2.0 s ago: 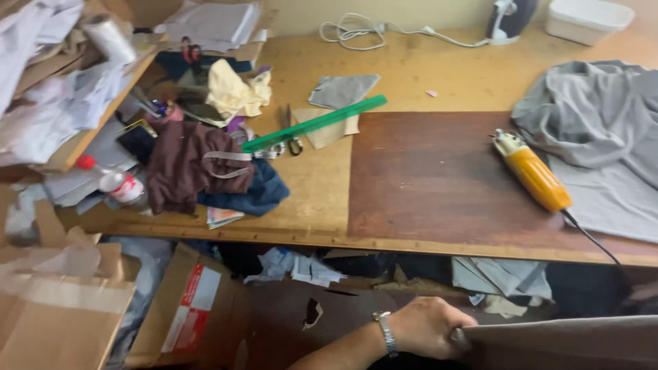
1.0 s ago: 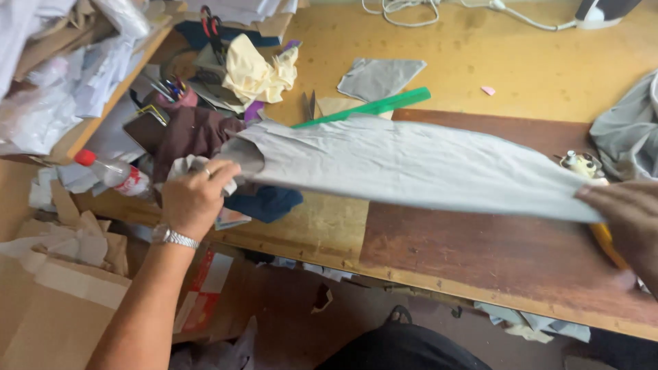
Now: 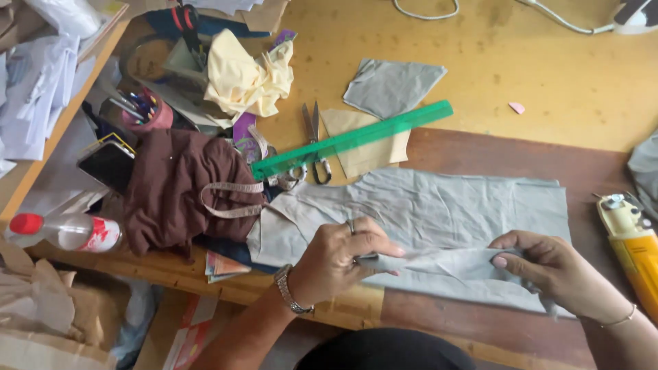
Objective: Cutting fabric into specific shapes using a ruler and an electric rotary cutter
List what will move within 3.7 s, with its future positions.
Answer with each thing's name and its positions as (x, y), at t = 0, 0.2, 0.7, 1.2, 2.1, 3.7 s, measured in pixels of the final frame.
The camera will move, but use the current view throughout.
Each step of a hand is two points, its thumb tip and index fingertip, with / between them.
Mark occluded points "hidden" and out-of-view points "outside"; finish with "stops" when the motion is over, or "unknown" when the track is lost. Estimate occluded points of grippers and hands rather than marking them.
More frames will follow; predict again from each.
large gray cut fabric panel: (422, 224) (422, 224) (422, 224) (422, 224) (441, 221) outside
narrow gray fabric strip: (447, 264) (427, 228) (384, 208) (384, 208) hidden hidden
small gray cut fabric piece: (391, 87) (391, 87) (394, 87) (384, 128) (363, 219) hidden
left hand: (394, 266)/(401, 249) (381, 249)/(389, 230) (340, 268)/(340, 259) (324, 271)/(326, 264) (404, 308)/(402, 260) outside
right hand: (492, 260)/(486, 263) (482, 232)/(481, 224) (423, 85)/(432, 96) unknown

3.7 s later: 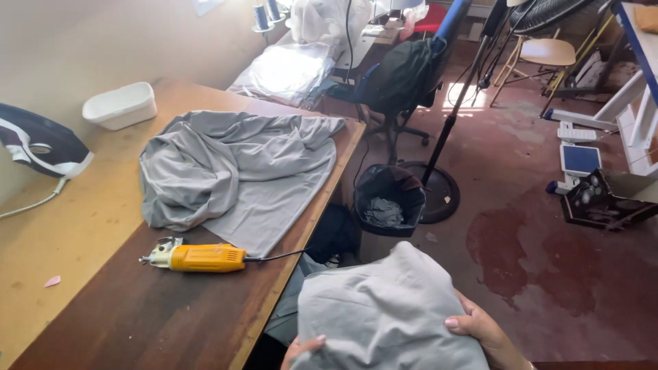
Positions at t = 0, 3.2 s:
large gray cut fabric panel: (386, 313) (253, 240)
left hand: (331, 336)/(321, 333) (227, 268)/(221, 255)
right hand: (447, 324)/(425, 287) (271, 226)/(261, 219)

